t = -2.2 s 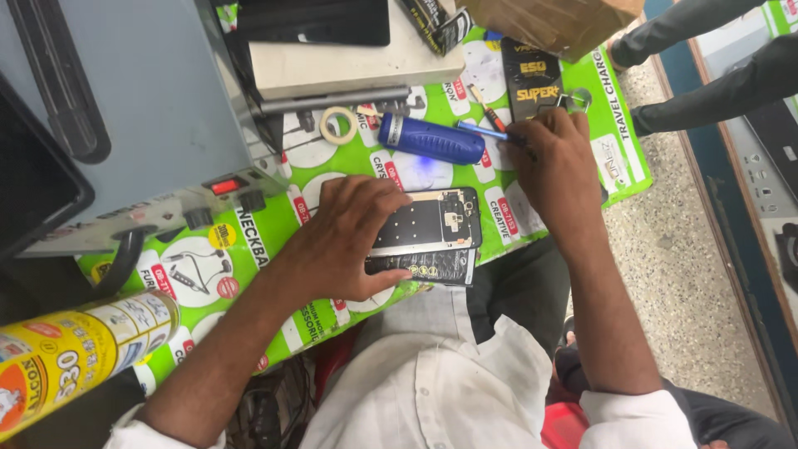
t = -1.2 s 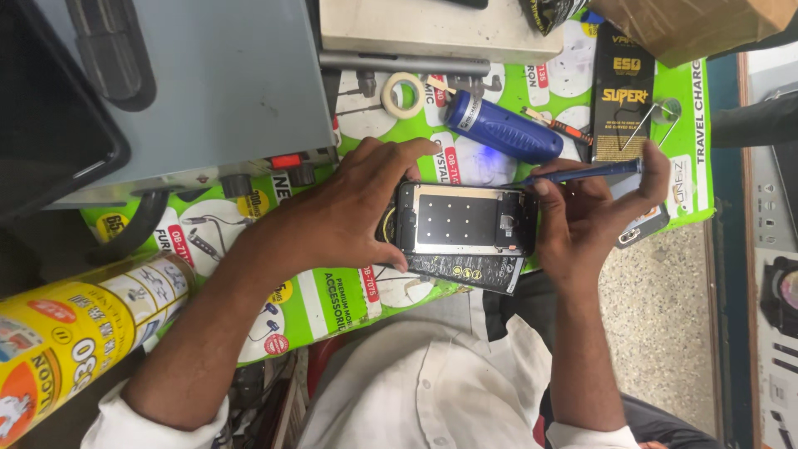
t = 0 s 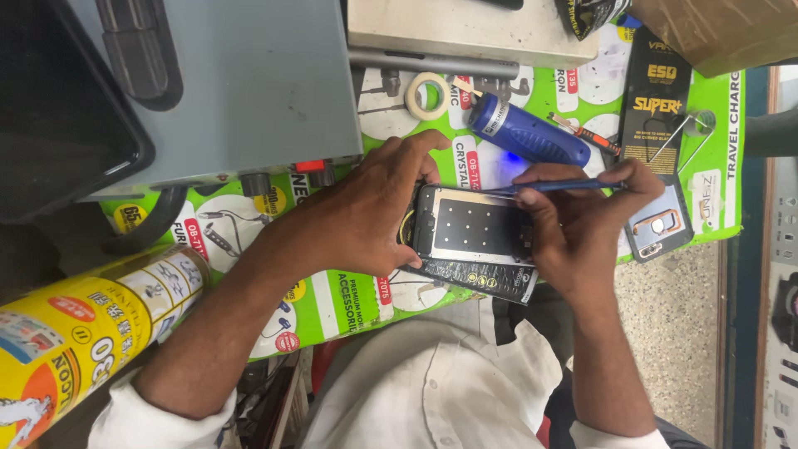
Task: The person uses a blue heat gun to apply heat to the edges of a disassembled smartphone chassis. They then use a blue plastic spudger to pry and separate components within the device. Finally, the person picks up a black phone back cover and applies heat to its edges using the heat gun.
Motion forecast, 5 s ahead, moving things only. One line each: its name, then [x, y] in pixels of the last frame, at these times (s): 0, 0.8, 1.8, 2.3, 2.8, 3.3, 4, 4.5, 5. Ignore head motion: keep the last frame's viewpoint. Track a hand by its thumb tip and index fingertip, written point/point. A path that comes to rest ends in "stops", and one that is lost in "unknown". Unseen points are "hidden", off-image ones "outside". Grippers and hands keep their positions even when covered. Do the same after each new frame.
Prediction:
black smartphone chassis: [484, 227] [470, 228] [457, 227] [453, 230] [442, 229] [439, 229] [453, 223] [447, 223] [444, 231]
thin blue spudger: [561, 186] [509, 180] [495, 185] [496, 167] [475, 202] [470, 207] [499, 170] [496, 185] [471, 211]
left hand: [414, 268]/[443, 143] [412, 267]/[435, 124] [406, 257]/[429, 118] [408, 265]/[434, 127] [408, 262]/[433, 135] [407, 260]/[430, 133] [410, 260]/[433, 131] [406, 257]/[431, 131] [405, 261]/[432, 140]
right hand: [528, 187]/[591, 177] [487, 186]/[544, 180] [474, 192]/[526, 184] [469, 172]/[520, 154] [456, 199]/[502, 209] [454, 203]/[501, 224] [471, 181]/[532, 159] [460, 182]/[517, 183] [452, 213]/[500, 220]

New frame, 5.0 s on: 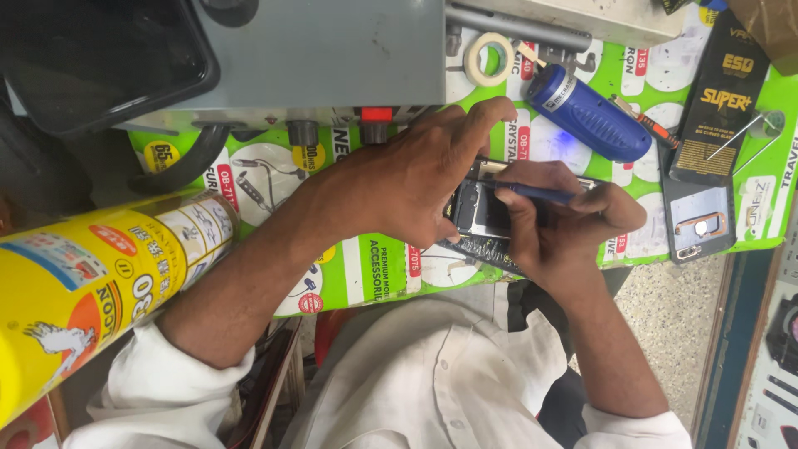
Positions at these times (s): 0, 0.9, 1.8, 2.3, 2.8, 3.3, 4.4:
black smartphone chassis: [501, 210] [535, 213] [537, 214] [545, 219] [543, 220] [549, 219] [553, 219]
thin blue spudger: [534, 192] [533, 243] [533, 259] [593, 265] [579, 271] [651, 288] [664, 290]
left hand: [449, 236]/[510, 110] [450, 233]/[505, 172] [450, 251]/[489, 173] [457, 248]/[485, 178] [454, 247]/[468, 191] [459, 244]/[479, 188] [463, 244]/[488, 179]
right hand: [509, 192]/[568, 205] [513, 243]/[571, 237] [502, 249]/[565, 262] [557, 253]/[621, 259] [535, 253]/[599, 259] [601, 274]/[668, 296] [606, 277]/[673, 299]

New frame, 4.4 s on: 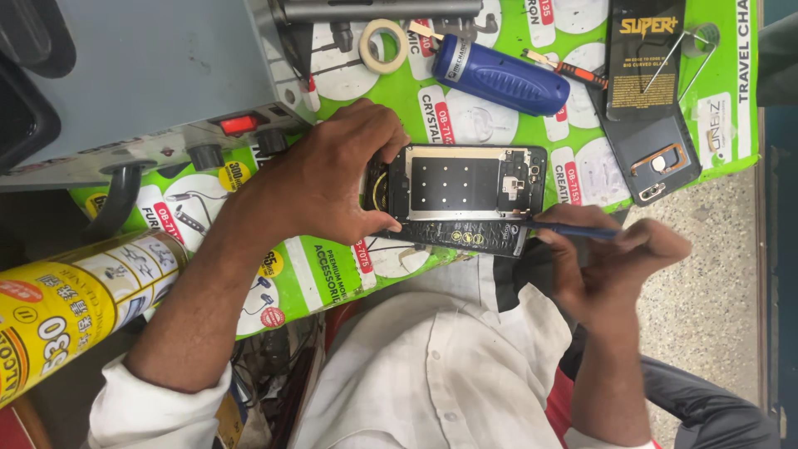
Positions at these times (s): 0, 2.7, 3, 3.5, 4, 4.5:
black smartphone chassis: [468, 183] [455, 195] [449, 187] [448, 199] [465, 183] [477, 178]
thin blue spudger: [571, 229] [562, 17] stops
yellow toothbrush: hidden hidden [536, 257] [515, 240] [468, 260] [527, 235]
left hand: [391, 227]/[385, 157] [417, 208]/[405, 141] [410, 239]/[409, 171] [386, 260]/[401, 188] [406, 238]/[429, 147] [414, 235]/[435, 143]
right hand: [554, 231]/[615, 239] outside/[790, 124] [537, 280]/[552, 250] [480, 284]/[479, 256] [468, 290]/[476, 255] [532, 271]/[544, 243]

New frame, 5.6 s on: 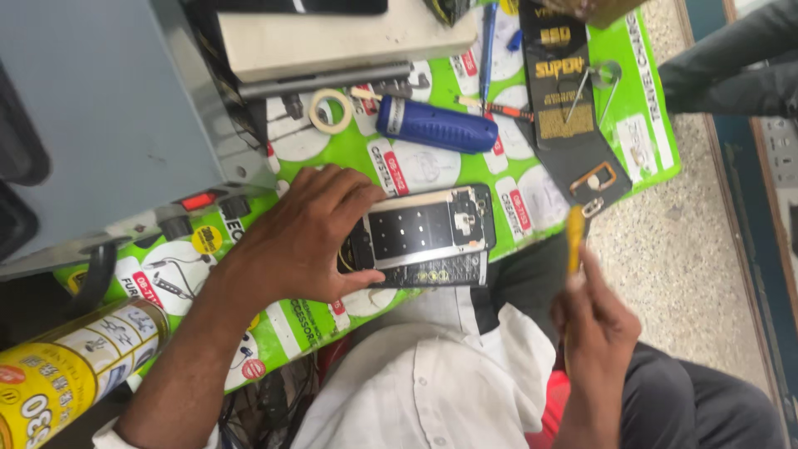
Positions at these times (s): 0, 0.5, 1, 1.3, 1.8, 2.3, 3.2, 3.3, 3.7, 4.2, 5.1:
black smartphone chassis: [423, 226] [425, 233] [433, 233] [435, 233] [436, 235] [431, 238] [410, 245] [402, 246] [397, 247] [396, 249] [369, 259]
yellow toothbrush: [574, 252] [601, 217] [547, 223] [534, 219] [487, 202] [450, 200] [391, 215] [376, 221] [389, 217] [379, 219] [397, 293]
left hand: [375, 288]/[378, 198] [364, 281]/[383, 187] [363, 277]/[375, 172] [366, 276]/[375, 176] [367, 277]/[366, 186] [365, 277]/[359, 184] [357, 285]/[342, 137] [357, 284]/[330, 131] [358, 284]/[321, 129] [354, 281]/[347, 155] [302, 220]/[337, 199]
right hand: [562, 282]/[570, 250] [598, 236]/[599, 218] [572, 242]/[553, 214] [572, 239]/[539, 211] [552, 234]/[494, 199] [513, 231]/[448, 195] [442, 260]/[405, 220] [430, 257]/[392, 216] [435, 260]/[395, 220] [427, 266]/[377, 230] [440, 342]/[394, 305]

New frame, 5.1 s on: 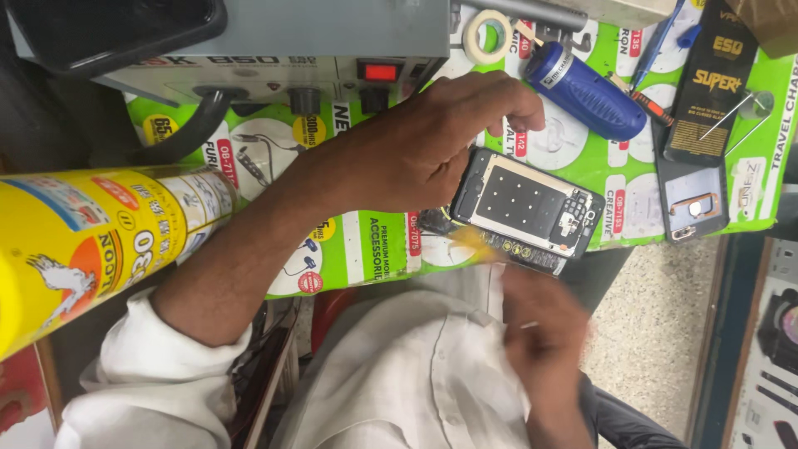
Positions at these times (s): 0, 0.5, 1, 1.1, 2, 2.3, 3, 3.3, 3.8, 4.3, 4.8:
black smartphone chassis: [524, 205] [531, 201] [535, 203] [533, 203] [550, 205] [550, 212] [547, 204] [546, 204] [547, 201] [548, 200] [560, 194]
yellow toothbrush: [486, 252] [532, 265] [501, 246] [523, 253] [495, 276] [495, 276] [463, 295] [586, 289] [567, 291] [610, 295] [623, 290]
left hand: [456, 138]/[529, 127] [432, 219]/[498, 176] [429, 219]/[495, 186] [426, 221]/[495, 187] [451, 233]/[547, 126] [457, 239]/[518, 164] [456, 243]/[504, 164] [460, 245]/[493, 169] [460, 241]/[495, 166] [459, 246]/[491, 169] [519, 163]/[503, 138]
right hand: [509, 315]/[486, 263] [549, 312]/[547, 273] [517, 292]/[507, 244] [518, 303]/[510, 254] [526, 323]/[527, 290] [516, 317]/[518, 290] [499, 315]/[499, 297] [555, 263]/[558, 277] [540, 235]/[544, 263] [568, 250]/[574, 274] [611, 292]/[649, 279]

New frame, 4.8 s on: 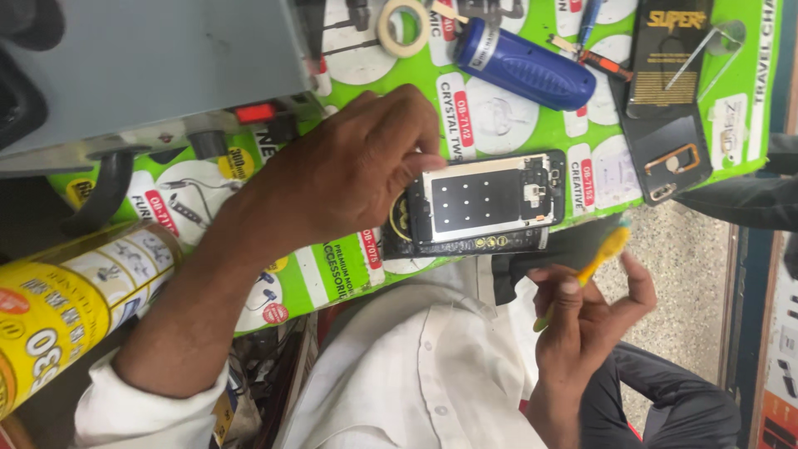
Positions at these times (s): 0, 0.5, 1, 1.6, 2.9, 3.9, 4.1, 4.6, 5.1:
yellow toothbrush: [586, 274] [606, 189] [541, 166] [513, 184] [447, 206] [437, 293] [471, 232] [519, 266] [586, 253]
left hand: [442, 169]/[418, 147] [416, 252]/[420, 149] [416, 251]/[430, 156] [416, 247]/[439, 134] [418, 251]/[430, 68] [382, 246]/[458, 112] [375, 244]/[460, 118] [431, 270]/[466, 149] [434, 258]/[470, 139]
right hand: [573, 279]/[613, 260] [617, 206]/[619, 180] [570, 209]/[550, 163] [509, 222]/[500, 191] [493, 219]/[452, 188] [505, 297]/[466, 273] [503, 285]/[473, 260] [520, 290]/[528, 271] [591, 273]/[595, 261]

